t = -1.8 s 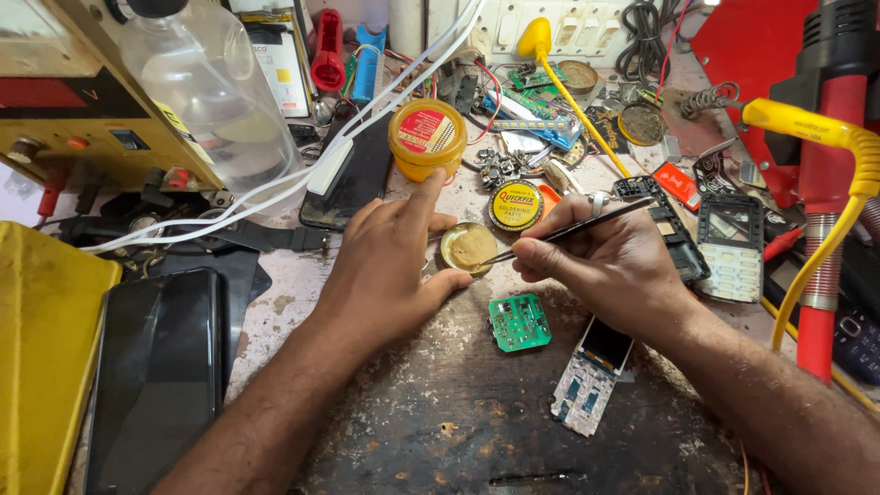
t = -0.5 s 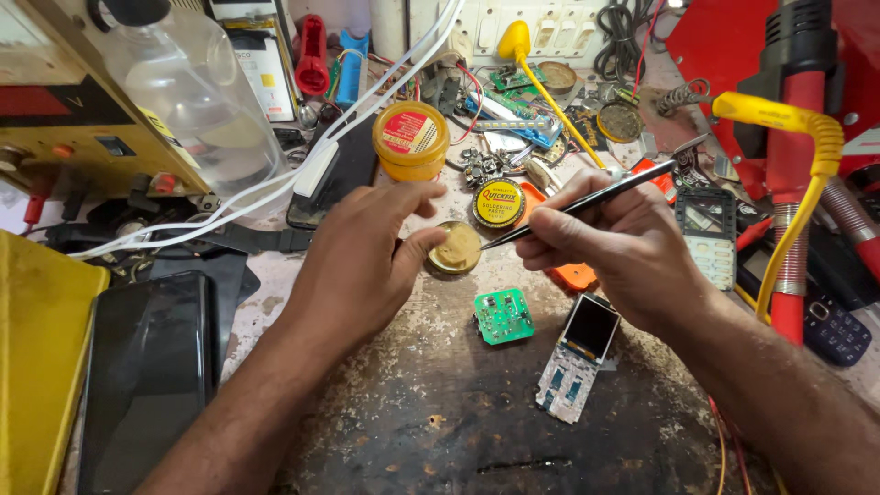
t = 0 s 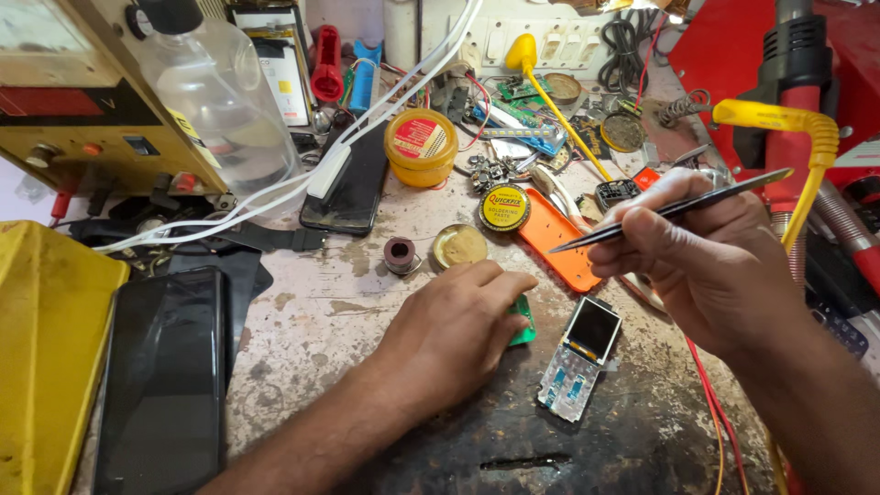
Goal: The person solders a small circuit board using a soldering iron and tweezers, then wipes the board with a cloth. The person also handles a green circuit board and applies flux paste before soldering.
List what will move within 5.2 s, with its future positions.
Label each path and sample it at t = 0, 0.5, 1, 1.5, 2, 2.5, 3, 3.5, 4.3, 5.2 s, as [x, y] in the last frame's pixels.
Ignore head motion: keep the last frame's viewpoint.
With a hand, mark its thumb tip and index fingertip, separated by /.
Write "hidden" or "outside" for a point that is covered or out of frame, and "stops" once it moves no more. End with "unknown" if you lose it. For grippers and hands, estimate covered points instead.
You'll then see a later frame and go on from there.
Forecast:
small green circuit board: [520, 320] [518, 269] [520, 274] [521, 274] [518, 271] [518, 272] [518, 272] [519, 269] [519, 263] [512, 262]
black metal tweezers: [671, 210] [696, 242] [685, 260] [679, 262] [681, 262] [681, 260] [675, 263] [679, 262] [689, 241] [671, 263]
left hand: [519, 326]/[527, 282] [519, 257]/[519, 233] [525, 263]/[523, 240] [528, 263]/[526, 241] [524, 259]/[520, 232] [526, 260]/[522, 234] [528, 263]/[522, 238] [527, 258]/[522, 233] [524, 253]/[519, 224] [522, 251]/[513, 223]
right hand: [650, 216]/[638, 214] [691, 257]/[687, 239] [665, 284]/[663, 265] [647, 284]/[650, 275] [651, 283]/[659, 269] [650, 280]/[651, 265] [639, 284]/[646, 275] [648, 280]/[652, 268] [679, 243]/[662, 228] [659, 274]/[641, 271]

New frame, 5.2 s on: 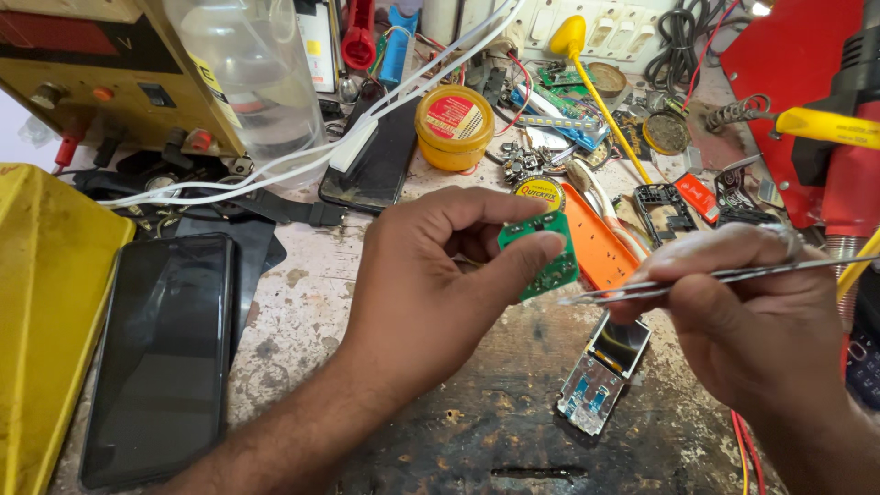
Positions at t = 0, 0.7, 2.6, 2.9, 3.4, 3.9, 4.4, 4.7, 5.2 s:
small green circuit board: [540, 258] [434, 157] [518, 319] [522, 318] stops
black metal tweezers: [722, 278] hidden [449, 401] stops
yellow-handled soldering iron: [806, 124] [806, 124] [774, 184] [801, 237] [760, 259] [763, 266] [786, 200] [760, 245] [738, 274]
left hand: [552, 248]/[543, 218] [439, 132]/[453, 112] [506, 364]/[492, 298] [512, 362]/[493, 293] stops
right hand: [694, 286]/[671, 281] [439, 365]/[485, 333] [807, 188]/[786, 203] [849, 235]/[833, 252] [798, 241]/[768, 290] [804, 253]/[802, 265] [790, 242]/[796, 236] [806, 256]/[789, 255] [780, 263]/[773, 276]

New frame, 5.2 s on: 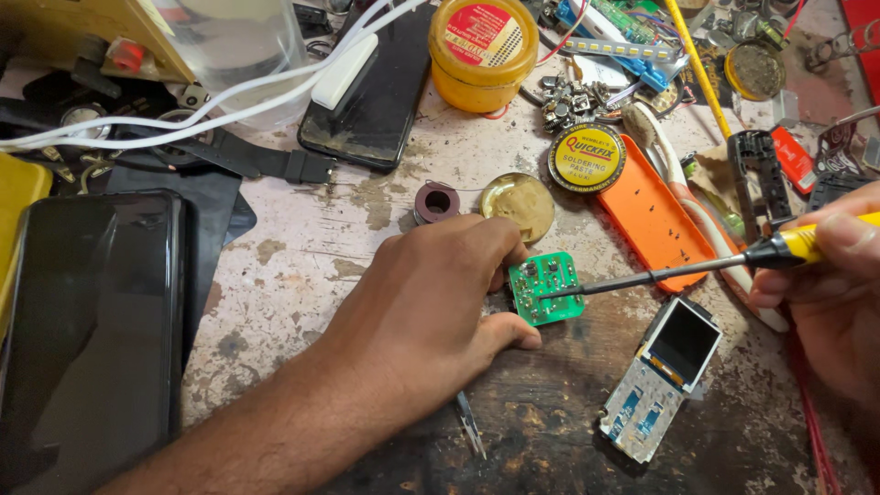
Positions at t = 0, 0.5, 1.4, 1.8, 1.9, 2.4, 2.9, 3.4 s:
small green circuit board: [546, 289] [550, 290] [557, 290] [561, 292] [565, 294] [572, 311] [558, 313] [557, 312]
yellow-handled soldering iron: [795, 247] [796, 248] [808, 242] [815, 241] [820, 242] [830, 233] [810, 235] [821, 235]
left hand: [539, 345]/[510, 267] [543, 345]/[514, 263] [538, 330]/[538, 261] [548, 330]/[559, 249] [552, 336]/[567, 252] [541, 348]/[617, 261] [523, 340]/[601, 269] [527, 340]/[591, 270]
right hand: [844, 235]/[830, 250] [846, 234]/[827, 253] [847, 231]/[821, 251] [841, 246]/[817, 260] [830, 242]/[820, 261] [865, 205]/[854, 213] [835, 226]/[831, 225] [830, 248]/[833, 239]

